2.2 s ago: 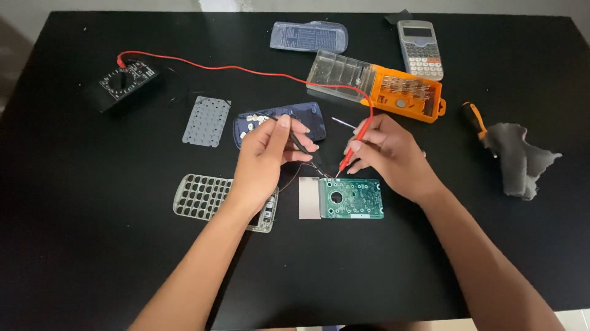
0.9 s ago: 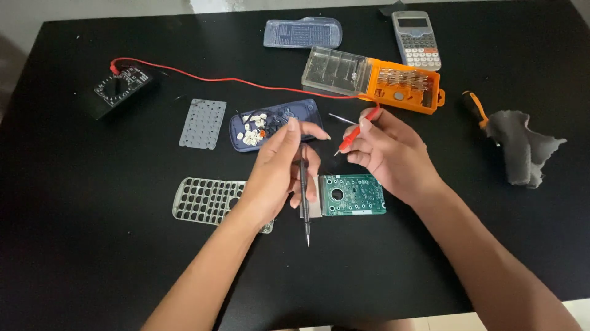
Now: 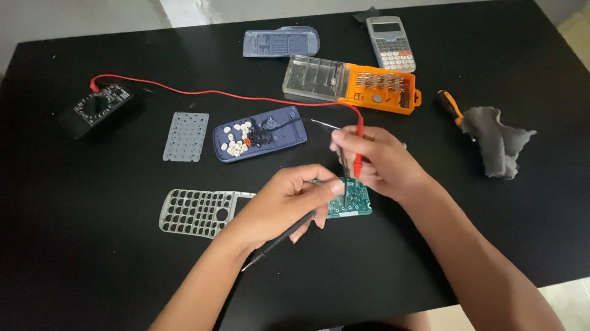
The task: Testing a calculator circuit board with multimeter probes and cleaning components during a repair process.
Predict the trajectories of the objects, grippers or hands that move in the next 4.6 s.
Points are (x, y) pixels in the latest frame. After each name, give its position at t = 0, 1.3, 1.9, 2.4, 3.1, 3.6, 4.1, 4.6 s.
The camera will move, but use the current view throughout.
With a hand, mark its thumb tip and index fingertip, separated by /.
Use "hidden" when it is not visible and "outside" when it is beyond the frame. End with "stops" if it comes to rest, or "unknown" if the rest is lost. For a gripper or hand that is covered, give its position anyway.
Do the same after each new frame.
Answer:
red multimeter probe: (359, 152) (340, 136) stops
black multimeter probe: (280, 238) (262, 218) (264, 217) (267, 218) (269, 217) stops
left hand: (339, 186)/(343, 194) (304, 163)/(305, 153) (306, 162)/(308, 155) (304, 158)/(304, 157) (306, 159)/(303, 159) (305, 158)/(302, 156) stops
right hand: (334, 137)/(342, 156) (334, 141)/(325, 129) (335, 137)/(329, 127) (334, 136)/(331, 133) (336, 139)/(333, 136) stops

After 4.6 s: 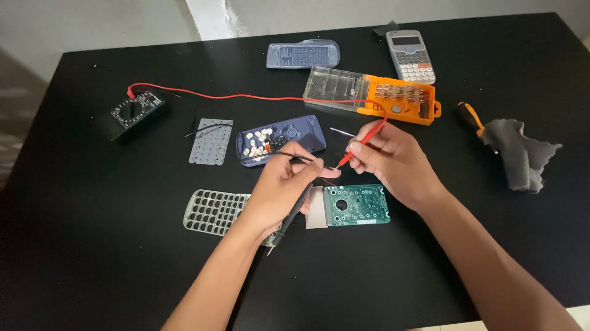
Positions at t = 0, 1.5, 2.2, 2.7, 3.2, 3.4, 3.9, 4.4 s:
left hand: (322, 162)/(320, 166) (317, 151)/(316, 151) (323, 154)/(322, 156) (316, 147)/(316, 151) (323, 156)/(321, 158) (326, 158)/(322, 159) (326, 161)/(324, 162) (328, 163)/(325, 163)
right hand: (356, 148)/(355, 142) (343, 159)/(338, 152) (344, 154)/(336, 152) (367, 133)/(354, 127) (374, 126)/(361, 125) stops

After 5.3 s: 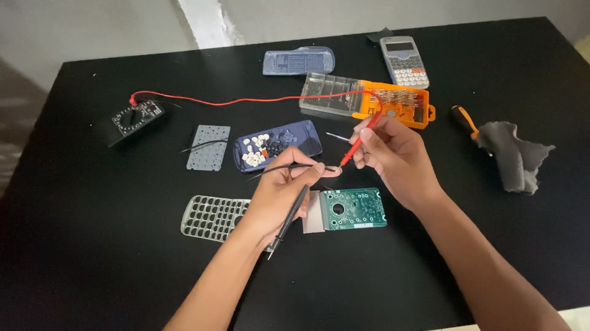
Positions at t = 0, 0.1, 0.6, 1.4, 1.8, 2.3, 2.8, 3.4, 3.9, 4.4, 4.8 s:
red multimeter probe: (360, 141) (360, 140) (363, 141) (363, 143) (362, 143) (362, 142) (369, 143) (368, 164) (369, 167) (365, 161) (364, 159)
left hand: (325, 168)/(321, 168) (325, 167)/(320, 167) (324, 173)/(323, 169) (324, 170)/(324, 169) (324, 169)/(323, 168) (322, 166)/(320, 167) (316, 160)/(315, 163) (319, 162)/(318, 168) (319, 164)/(315, 168) (314, 162)/(306, 171) (320, 162)/(317, 163)
right hand: (363, 134)/(354, 130) (363, 135)/(353, 132) (367, 138)/(358, 135) (369, 136)/(361, 132) (368, 136)/(358, 133) (363, 133)/(356, 136) (364, 143)/(354, 141) (338, 171)/(338, 164) (337, 170)/(340, 171) (336, 166)/(338, 173) (336, 163)/(333, 167)

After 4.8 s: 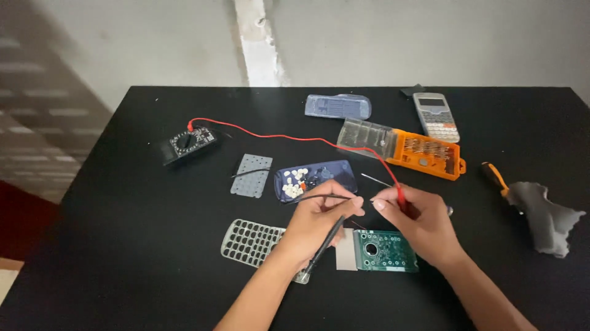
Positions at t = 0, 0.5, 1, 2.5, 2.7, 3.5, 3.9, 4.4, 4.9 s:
red multimeter probe: (403, 202) (416, 189) (416, 188) (421, 187) (419, 186) (419, 186) (418, 184) (421, 184) (408, 192)
black multimeter probe: (324, 246) (301, 235) (207, 244) hidden hidden (249, 150) (239, 146) (210, 194) (279, 182)
black multimeter: (188, 144) (188, 144) (188, 144) (188, 144) (200, 137) (190, 143) stops
left hand: (363, 202)/(358, 201) (334, 187)/(335, 188) (252, 198)/(250, 199) (174, 101)/(184, 96) (211, 105)/(220, 100) (245, 156)/(257, 149) (230, 150)/(237, 143) (199, 138)/(222, 146) (255, 135)/(273, 160)
right hand: (375, 204)/(371, 207) (396, 187)/(388, 191) (403, 189)/(390, 185) (408, 185)/(397, 185) (404, 185)/(394, 187) (406, 184)/(393, 174) (406, 182)/(394, 170) (425, 176)/(407, 160) (404, 188)/(405, 169)

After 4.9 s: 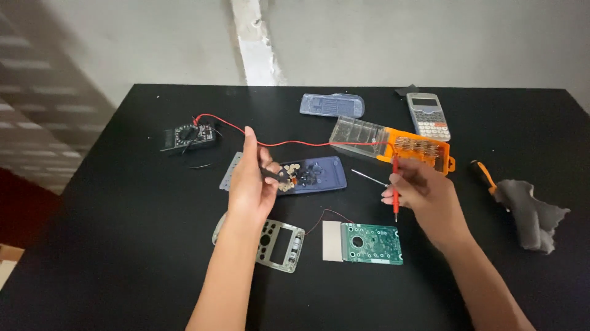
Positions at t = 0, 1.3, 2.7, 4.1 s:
red multimeter probe: (395, 187) (410, 191) (93, 94) (232, 126)
black multimeter probe: (270, 175) (209, 160) hidden (197, 175)
left hand: (247, 128)/(264, 153) (204, 156)/(194, 137) (92, 106)/(97, 106) (187, 150)/(204, 143)
right hand: (391, 183)/(394, 165) (406, 175)/(400, 148) (258, 207)/(250, 196) (428, 213)/(423, 200)

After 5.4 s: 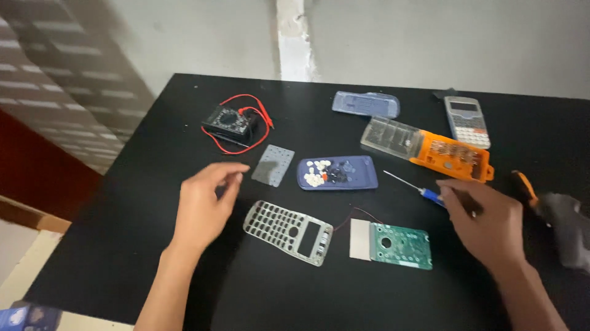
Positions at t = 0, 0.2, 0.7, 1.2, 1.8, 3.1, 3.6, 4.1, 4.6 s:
green circuit board with display: (392, 244) (392, 244) (392, 244) (394, 240) (400, 236) (421, 229) stops
gray calculator faceplate: (289, 232) (289, 232) (289, 232) (289, 232) (291, 232) (323, 227) stops
gray cleaning cloth: (567, 227) (567, 227) (567, 227) (567, 227) (567, 227) (536, 201) (304, 210) (297, 211) (301, 217)
left hand: (236, 179)/(248, 169) (290, 245)/(292, 209) (330, 164)/(338, 156) (321, 179)/(330, 175) (304, 263)/(309, 208) (300, 249)/(300, 195) (292, 246)/(292, 189) stops
right hand: (446, 195)/(443, 182) (434, 205)/(431, 192) (418, 207)/(413, 205) (409, 270)/(409, 228) (420, 260)/(409, 222) (560, 213)/(568, 193) (306, 230)/(297, 228) (303, 217)/(292, 212) (305, 220)/(300, 221)

